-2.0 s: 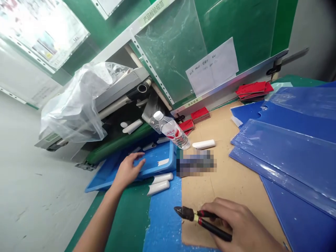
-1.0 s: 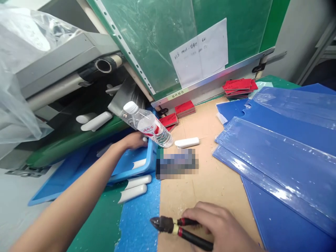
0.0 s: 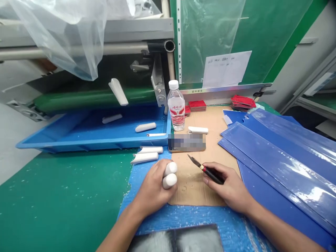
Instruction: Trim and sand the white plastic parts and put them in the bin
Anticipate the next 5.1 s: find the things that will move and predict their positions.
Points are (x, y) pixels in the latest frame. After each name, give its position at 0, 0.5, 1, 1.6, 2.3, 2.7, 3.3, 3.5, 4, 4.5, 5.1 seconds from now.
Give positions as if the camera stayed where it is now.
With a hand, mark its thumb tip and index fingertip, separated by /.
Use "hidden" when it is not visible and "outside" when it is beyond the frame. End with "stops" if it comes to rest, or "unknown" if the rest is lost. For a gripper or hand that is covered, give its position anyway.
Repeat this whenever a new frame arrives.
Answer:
black-handled cutting pliers: (205, 169) (204, 173) (201, 176) (198, 176) (198, 183) (199, 182) (197, 182) (198, 181) (196, 181) stops
pair of white plastic parts: (170, 175) (173, 177) (172, 177) (173, 180) (175, 184) (175, 185) (166, 175) (166, 175) (169, 177) (168, 177) (172, 180)
left hand: (173, 180)/(174, 172) (176, 186)/(176, 174) (174, 186)/(175, 176) (174, 190)/(178, 176) (176, 192)/(184, 169) (173, 193)/(187, 169) (168, 178)/(175, 164) (167, 178)/(174, 161) (168, 183)/(179, 165) (168, 184)/(178, 165) (171, 188)/(182, 168)
right hand: (204, 179)/(200, 170) (204, 182)/(199, 172) (205, 184)/(198, 175) (205, 183)/(197, 170) (204, 188)/(195, 179) (204, 189)/(196, 180) (202, 189)/(194, 181) (203, 188)/(195, 181) (204, 189)/(195, 176) (204, 188)/(195, 176) (205, 189)/(195, 182)

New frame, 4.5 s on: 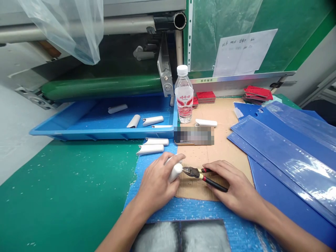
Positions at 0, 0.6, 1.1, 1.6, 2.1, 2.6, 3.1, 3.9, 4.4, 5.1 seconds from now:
black-handled cutting pliers: (203, 175) (202, 176) (198, 196) (194, 200) (194, 200) (194, 200) (195, 197) (201, 183) (204, 173) (203, 173)
pair of white plastic parts: (175, 170) (178, 173) (184, 177) (184, 179) (178, 176) (184, 181) (184, 180) (179, 176) (166, 170) (154, 162)
left hand: (174, 176)/(185, 158) (176, 181)/(189, 161) (184, 186)/(195, 167) (193, 187)/(197, 169) (182, 183)/(192, 164) (192, 192)/(198, 170) (183, 191)/(199, 170) (176, 184)/(193, 163) (167, 173)/(179, 155) (151, 150)/(151, 140)
right hand: (211, 183)/(203, 170) (213, 184)/(202, 176) (210, 202)/(193, 177) (206, 207)/(190, 179) (205, 207)/(190, 185) (207, 207)/(191, 181) (210, 206)/(193, 184) (213, 194)/(202, 181) (213, 182)/(205, 170) (213, 183)/(204, 171)

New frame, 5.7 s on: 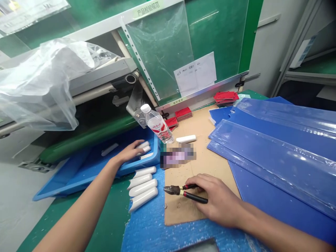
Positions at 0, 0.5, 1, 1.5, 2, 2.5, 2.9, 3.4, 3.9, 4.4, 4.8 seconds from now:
black-handled cutting pliers: (184, 191) (185, 188) (190, 185) (191, 186) (187, 189) (187, 189) (187, 193) (189, 191) (184, 217) (186, 210) (187, 201)
pair of white plastic parts: (143, 146) (123, 143) (169, 208) (174, 207) (162, 201) (160, 200) (164, 203) (165, 203) (171, 207) (168, 203) (170, 204)
left hand: (144, 147)/(142, 143) (136, 144)/(131, 139) (174, 210)/(174, 197) (174, 215)/(179, 198) (171, 200)/(169, 184) (169, 199)/(168, 187) (172, 202)/(172, 191) (171, 203)/(170, 190) (176, 213)/(178, 198) (172, 207)/(173, 193) (169, 211)/(176, 193)
right hand: (197, 199)/(185, 188) (198, 197)/(186, 185) (195, 195)/(187, 182) (195, 196)/(188, 183) (195, 197)/(185, 186) (197, 197)/(185, 186) (197, 199)/(185, 191) (195, 198)/(186, 190) (198, 223)/(173, 207) (202, 217)/(179, 204) (202, 207)/(182, 193)

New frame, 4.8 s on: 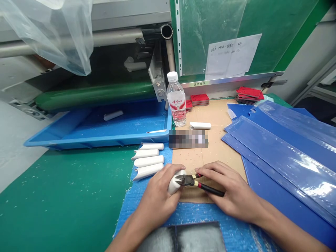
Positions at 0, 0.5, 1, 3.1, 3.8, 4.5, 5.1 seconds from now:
black-handled cutting pliers: (197, 182) (199, 186) (190, 210) hidden (214, 156) (202, 178) (200, 179)
pair of white plastic parts: (176, 181) (177, 181) (182, 186) (135, 191) stops
white plastic shell: (113, 115) (113, 115) (113, 115) (160, 123) (187, 179) (166, 174) (171, 175)
white plastic shell: (157, 131) (157, 131) (157, 131) (161, 125) (186, 197) (166, 189) (172, 189)
left hand: (175, 188)/(187, 172) (175, 188)/(186, 173) (186, 190)/(190, 177) (159, 136)/(165, 128) (187, 197)/(191, 179) (173, 192)/(175, 177) (174, 192)/(178, 176)
right hand: (212, 191)/(195, 174) (212, 193)/(195, 182) (209, 213)/(185, 190) unknown

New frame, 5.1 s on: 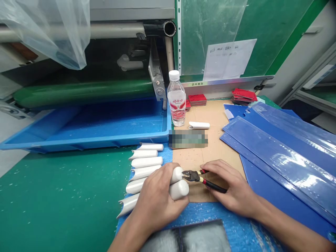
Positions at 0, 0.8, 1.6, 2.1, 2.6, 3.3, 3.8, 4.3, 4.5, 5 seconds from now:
black-handled cutting pliers: (203, 178) (202, 178) (203, 177) (204, 175) (205, 178) (208, 186) (204, 172) (205, 169) stops
white plastic shell: (176, 175) (178, 176) (179, 175) (179, 174) (169, 170) (170, 170) (173, 173) (181, 181) (183, 183) (192, 188)
white plastic shell: (179, 190) (181, 190) (182, 189) (182, 188) (172, 182) (179, 185) (175, 186) (189, 199) (191, 204) (200, 209)
left hand: (178, 192)/(181, 176) (179, 195)/(183, 178) (180, 194)/(184, 179) (180, 192)/(184, 167) (174, 181)/(177, 165) (176, 186)/(185, 168) (176, 184)/(181, 167) (189, 197)/(199, 177) (191, 199)/(202, 181) (200, 213)/(212, 187)
right hand: (213, 186)/(200, 170) (212, 183)/(200, 173) (212, 183)/(202, 173) (209, 181)/(202, 170) (211, 184)/(202, 172) (215, 189)/(204, 179) (209, 188)/(204, 172) (210, 218)/(195, 197) (210, 223)/(195, 205) (205, 219)/(199, 207)

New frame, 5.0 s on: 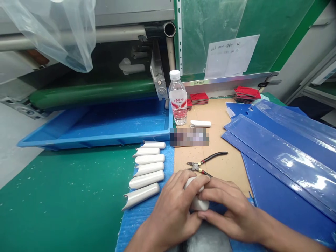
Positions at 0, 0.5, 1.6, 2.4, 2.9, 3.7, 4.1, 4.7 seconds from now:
white plastic shell: (192, 183) (160, 165) (171, 171) (183, 182) (184, 185) (160, 169) (176, 201) outside
white plastic shell: (200, 203) (204, 172) (206, 170) (213, 193) (212, 187) (233, 170) (229, 170) outside
left hand: (200, 207)/(211, 183) (162, 155)/(156, 152) (176, 163)/(166, 169) (194, 193)/(188, 179) (191, 193)/(196, 182) (177, 169)/(164, 177) (179, 199)/(175, 198) (168, 249)/outside
right hand: (204, 212)/(198, 201) (217, 169)/(220, 166) (221, 169)/(223, 163) (207, 207)/(202, 183) (207, 199)/(203, 182) (218, 182)/(228, 182) (224, 163)/(223, 163) outside/(200, 246)

